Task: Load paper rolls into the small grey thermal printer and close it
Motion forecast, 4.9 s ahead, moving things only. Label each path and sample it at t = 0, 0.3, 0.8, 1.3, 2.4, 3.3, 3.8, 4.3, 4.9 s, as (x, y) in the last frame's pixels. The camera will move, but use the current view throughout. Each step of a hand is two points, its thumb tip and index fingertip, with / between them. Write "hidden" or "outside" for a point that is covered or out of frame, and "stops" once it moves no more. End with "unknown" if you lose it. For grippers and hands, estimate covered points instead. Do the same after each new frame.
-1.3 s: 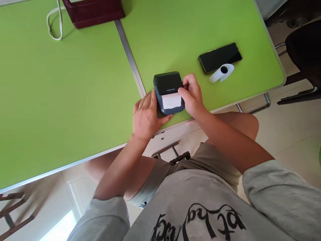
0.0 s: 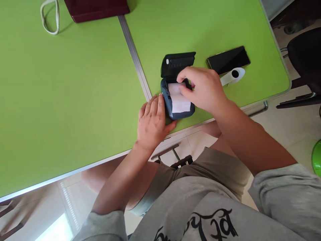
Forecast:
small grey thermal printer: (178, 90) (177, 87) (177, 87) (176, 86) (175, 86) (176, 86) (176, 86) (177, 96) (175, 98)
white paper roll with narrow core: (177, 91) (178, 92) (245, 102) (265, 78) (261, 79) stops
white paper roll with wide black core: (233, 76) (233, 76) (233, 76) (233, 76) (220, 80) (178, 90) (178, 96) hidden hidden
left hand: (175, 119)/(163, 94) (175, 119)/(163, 94) (174, 119)/(164, 93) (174, 118)/(161, 94) (173, 118)/(159, 94) (172, 119)/(163, 94) (171, 119)/(174, 103) (172, 119)/(172, 99) (170, 118)/(173, 95)
right hand: (181, 87)/(178, 84) (180, 92)/(173, 84) (243, 100)/(237, 96) (246, 84)/(265, 74) (209, 89)/(223, 67) (184, 93)/(182, 98) (187, 73)/(197, 49) unknown

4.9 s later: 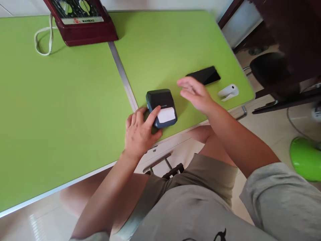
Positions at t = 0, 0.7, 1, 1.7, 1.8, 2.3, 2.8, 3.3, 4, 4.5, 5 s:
small grey thermal printer: (161, 108) (162, 106) (162, 107) (162, 106) (163, 106) (163, 106) (163, 103) (163, 99) stops
white paper roll with wide black core: hidden hidden hidden hidden hidden hidden (164, 102) (164, 102) (194, 94) (189, 95) (189, 95)
black smartphone: (204, 76) (202, 75) (202, 75) (204, 75) (204, 75) (204, 75) (204, 75) (204, 75) (204, 75) (204, 75) (207, 68)
left hand: (157, 127)/(159, 106) (157, 126)/(159, 106) (157, 126)/(158, 106) (161, 127)/(149, 103) (163, 127)/(149, 103) (166, 125)/(150, 102) (165, 127)/(149, 104) stops
right hand: (178, 93)/(176, 81) (202, 85)/(200, 71) (203, 88)/(196, 70) (170, 100)/(171, 92) (169, 101)/(170, 91) (167, 103)/(168, 87) (168, 83)/(172, 75) (162, 106)/(163, 100) (181, 101)/(191, 99) (198, 89)/(196, 76) (207, 82)/(206, 65)

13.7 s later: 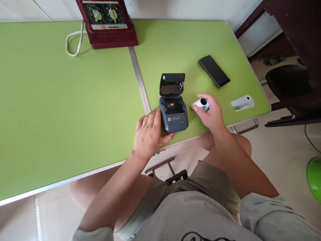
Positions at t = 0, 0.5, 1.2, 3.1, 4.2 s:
white paper roll with wide black core: (201, 104) (177, 104) (176, 111) hidden (178, 107)
left hand: (173, 132)/(159, 110) (175, 133)/(161, 110) (175, 136)/(173, 116) (172, 132)/(161, 108) (170, 136)/(163, 111)
right hand: (194, 107)/(197, 96) (177, 104)/(171, 100) (185, 94)/(189, 75) (178, 112)/(180, 92) (180, 110)/(173, 98)

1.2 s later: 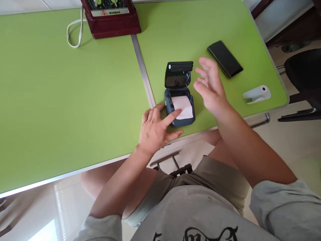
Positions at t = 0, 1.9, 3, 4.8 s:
small grey thermal printer: (180, 97) (180, 105) (181, 99) (180, 96)
white paper roll with wide black core: (182, 104) hidden (184, 99) (213, 93)
left hand: (180, 130)/(178, 109) (177, 126)/(165, 101) (174, 130)/(167, 105) (173, 130)/(165, 105)
right hand: (191, 85)/(196, 63) (184, 105)/(186, 84) (186, 102)/(179, 89) unknown

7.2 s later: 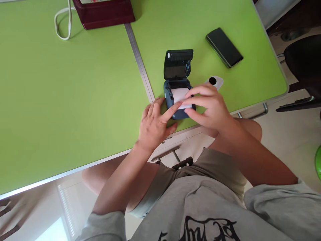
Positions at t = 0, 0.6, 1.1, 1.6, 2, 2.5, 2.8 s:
small grey thermal printer: (179, 88) (180, 97) stops
left hand: (173, 122)/(176, 102) (173, 122)/(180, 105) (173, 121)/(179, 105) (170, 116)/(162, 106) (157, 113)/(147, 123) (156, 119)/(156, 122) (157, 119)/(157, 122)
right hand: (187, 103)/(183, 104) (193, 87)/(198, 90) (184, 95)/(202, 99) (192, 95)/(207, 105) (194, 102)/(209, 109) (185, 103)/(204, 108) (190, 104)/(207, 109)

